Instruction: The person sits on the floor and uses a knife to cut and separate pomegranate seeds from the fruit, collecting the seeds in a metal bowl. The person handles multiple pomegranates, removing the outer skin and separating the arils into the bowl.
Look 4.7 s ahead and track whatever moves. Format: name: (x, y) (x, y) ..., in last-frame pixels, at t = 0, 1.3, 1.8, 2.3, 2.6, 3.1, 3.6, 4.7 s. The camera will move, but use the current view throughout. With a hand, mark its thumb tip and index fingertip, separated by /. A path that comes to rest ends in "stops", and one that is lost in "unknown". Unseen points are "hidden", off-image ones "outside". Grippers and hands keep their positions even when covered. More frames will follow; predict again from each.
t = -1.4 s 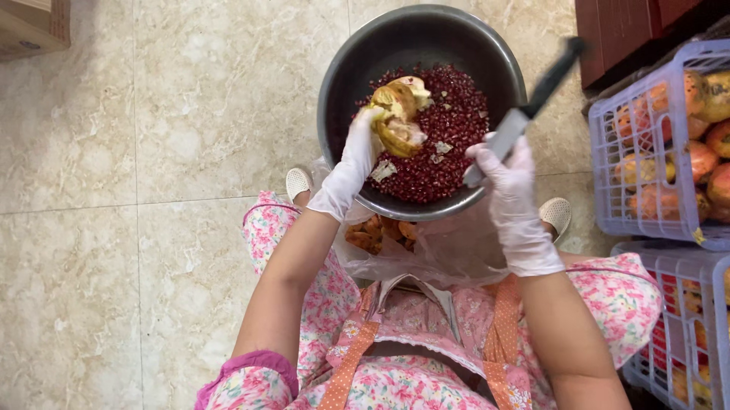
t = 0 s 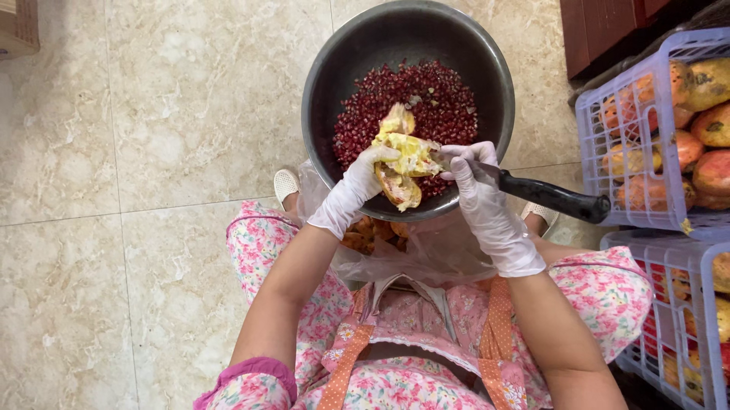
black-handled knife: (513, 186) (490, 186) (494, 186) (522, 173) (528, 199) (504, 188) (521, 182) (487, 203)
split-open yellow pomegranate rind: (401, 157) (403, 159) (402, 159) (413, 140) (406, 134) (410, 141) (413, 147) (414, 146)
left hand: (392, 154)/(409, 144) (400, 156)/(411, 147) (399, 154)/(410, 146) (391, 151)/(403, 148) (383, 160)/(397, 145) (397, 169)/(414, 138) (394, 178)/(418, 140) (411, 183)/(424, 153)
right hand: (458, 159)/(461, 159) (440, 168)/(450, 169) (449, 163)/(451, 161) (477, 144)/(483, 147) (476, 158)/(481, 156) (455, 163)/(457, 161) (478, 146)/(481, 149) (438, 179)/(440, 174)

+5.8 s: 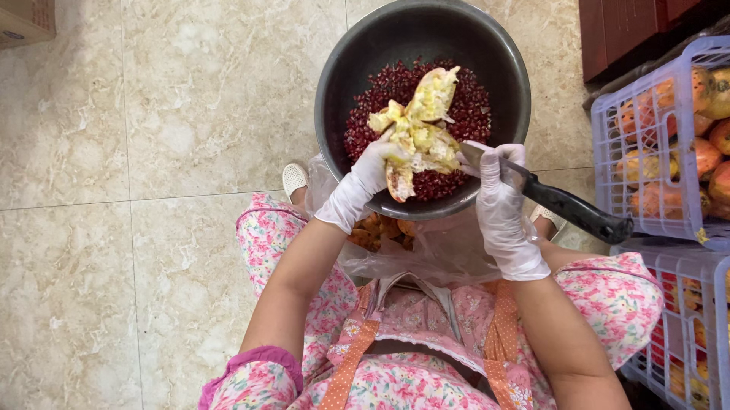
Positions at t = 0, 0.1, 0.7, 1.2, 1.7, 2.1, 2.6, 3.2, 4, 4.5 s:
black-handled knife: (534, 188) (542, 191) (602, 198) (563, 187) (489, 195) (520, 202) (528, 196) (519, 195) (480, 182) (468, 185)
split-open yellow pomegranate rind: (417, 132) (415, 133) (428, 251) (412, 227) hidden hidden hidden hidden hidden hidden
bunch of pale pith scraps: hidden hidden (391, 165) (391, 165) (386, 143) (409, 100) (401, 94) (409, 89) (438, 161) (423, 165)
left hand: (401, 155)/(409, 126) (396, 149)/(413, 127) (413, 230)/(433, 228) (407, 197)/(405, 181) (381, 142)/(385, 131) (415, 87)/(417, 83) (408, 97)/(405, 93) (411, 84)/(413, 81) (446, 158)/(446, 148) (433, 166)/(434, 154)
right hand: (488, 152)/(488, 155) (498, 153)/(496, 154) (559, 154)/(558, 157) (514, 163)/(510, 140) (511, 196)/(502, 141) (512, 175)/(545, 118) (519, 170)/(539, 116) (510, 168)/(516, 117) (453, 168)/(451, 154) (446, 175)/(441, 158)

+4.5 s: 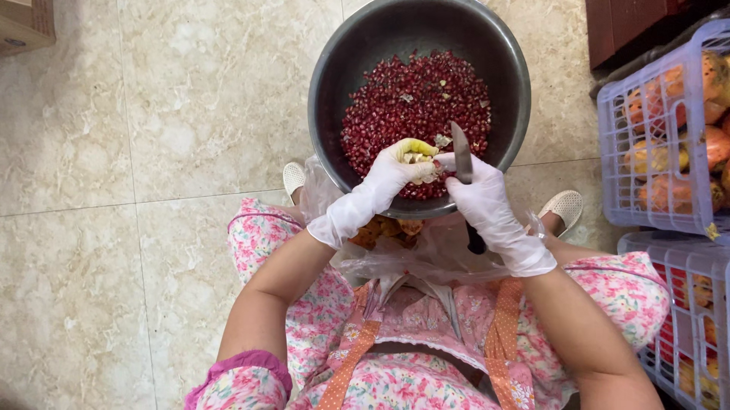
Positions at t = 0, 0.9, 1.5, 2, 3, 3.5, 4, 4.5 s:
black-handled knife: (467, 186) (505, 185) (519, 181) (518, 181) (521, 183) (537, 190) (543, 180) (545, 178)
bunch of pale pith scraps: (421, 166) (402, 96) (434, 118) (418, 132) (396, 217) (385, 227) hidden hidden
left hand: (431, 167)/(432, 154) (406, 101)/(404, 94) (434, 128)/(440, 120) (419, 138)/(427, 137) (404, 205)/(409, 204) (391, 214)/(394, 211) (437, 82)/(436, 72) (443, 85)/(442, 85)
right hand: (444, 176)/(439, 159) (483, 166)/(478, 153) (496, 163)/(490, 150) (496, 161)/(489, 151) (499, 164)/(492, 153) (515, 167)/(507, 156) (523, 159)/(512, 149) (524, 156)/(512, 146)

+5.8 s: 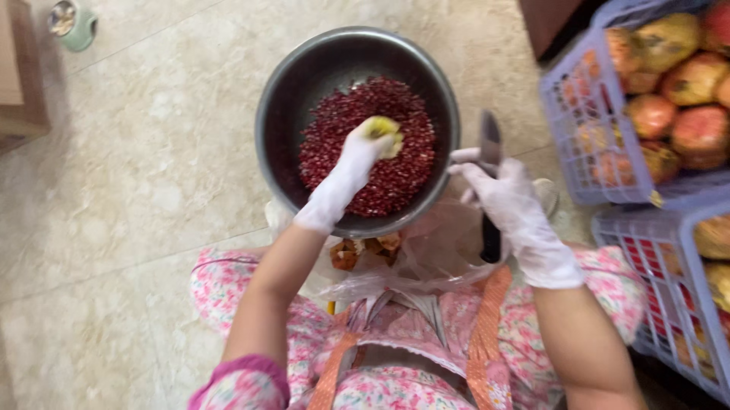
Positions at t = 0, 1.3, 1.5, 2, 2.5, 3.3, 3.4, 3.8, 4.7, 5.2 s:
black-handled knife: (490, 186) outside (705, 135) (435, 209) (429, 220) (421, 234) (423, 236) (421, 229) (413, 216) (408, 213)
spotted yellow-orange pomegranate: hidden outside (681, 84) (355, 183) (347, 182) (349, 176) (348, 176) (351, 184) (351, 177) (347, 187)
left hand: (393, 141)/(395, 135) (408, 241)/(414, 233) (413, 219)/(422, 196) (329, 174)/(353, 156) (363, 205)/(334, 156) (366, 199)/(333, 153) (362, 196)/(334, 151) (341, 189)/(344, 156) (349, 191)/(334, 152) (314, 168)/(362, 176)
right hand: (464, 169)/(455, 160) (708, 139)/outside (633, 125)/outside (401, 197)/(405, 155) (381, 211)/(383, 181) (383, 202)/(381, 177) (385, 204)/(383, 178) (389, 210)/(384, 176) (388, 199)/(382, 171) (388, 208)/(376, 184)

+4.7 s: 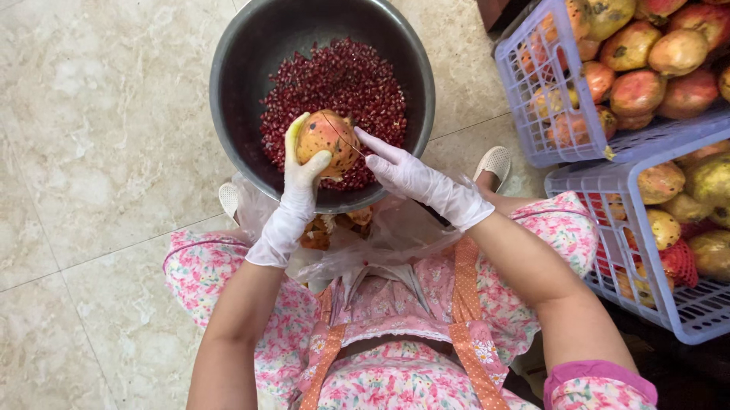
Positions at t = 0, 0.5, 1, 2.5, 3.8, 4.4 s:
black-handled knife: (394, 180) (389, 176) (388, 175) (392, 199) (412, 192) (404, 176)
spotted yellow-orange pomegranate: (326, 143) (322, 155) (331, 148) (345, 161) (335, 158) (342, 154)
left hand: (327, 156)/(305, 118) (284, 135)/(335, 144) (330, 150)/(310, 123) (316, 145)/(349, 144) (339, 161)/(329, 129) (351, 161)/(329, 129)
right hand: (368, 163)/(356, 137) (370, 171)/(353, 150) (366, 172)/(358, 142) (370, 154)/(361, 136) (369, 168)/(358, 142) (395, 118)/(393, 141)

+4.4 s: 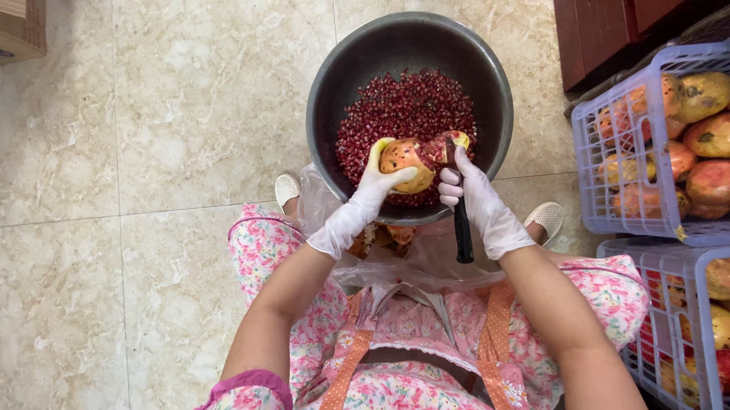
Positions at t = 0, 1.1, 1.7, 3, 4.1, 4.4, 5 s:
black-handled knife: (459, 199) (449, 206) (445, 204) (451, 198) (473, 205) (466, 210) (453, 221)
spotted yellow-orange pomegranate: (406, 166) (363, 139) (363, 139) (363, 139) (367, 129) (366, 132) (407, 149)
pomegranate cap piece: (448, 148) (417, 156) (430, 147) (429, 143) (442, 148) (394, 245) hidden
left hand: (414, 174)/(398, 141) (403, 135)/(414, 140) (412, 143)/(413, 135) (417, 146)/(419, 144) (394, 140)/(395, 119) (391, 152)/(352, 104) (397, 145)/(399, 119)
right hand: (463, 144)/(455, 165) (437, 162)/(424, 151) (443, 153)/(430, 156) (459, 143)/(447, 170) (459, 161)/(440, 158) (404, 247)/(395, 230) (435, 182)/(428, 159)

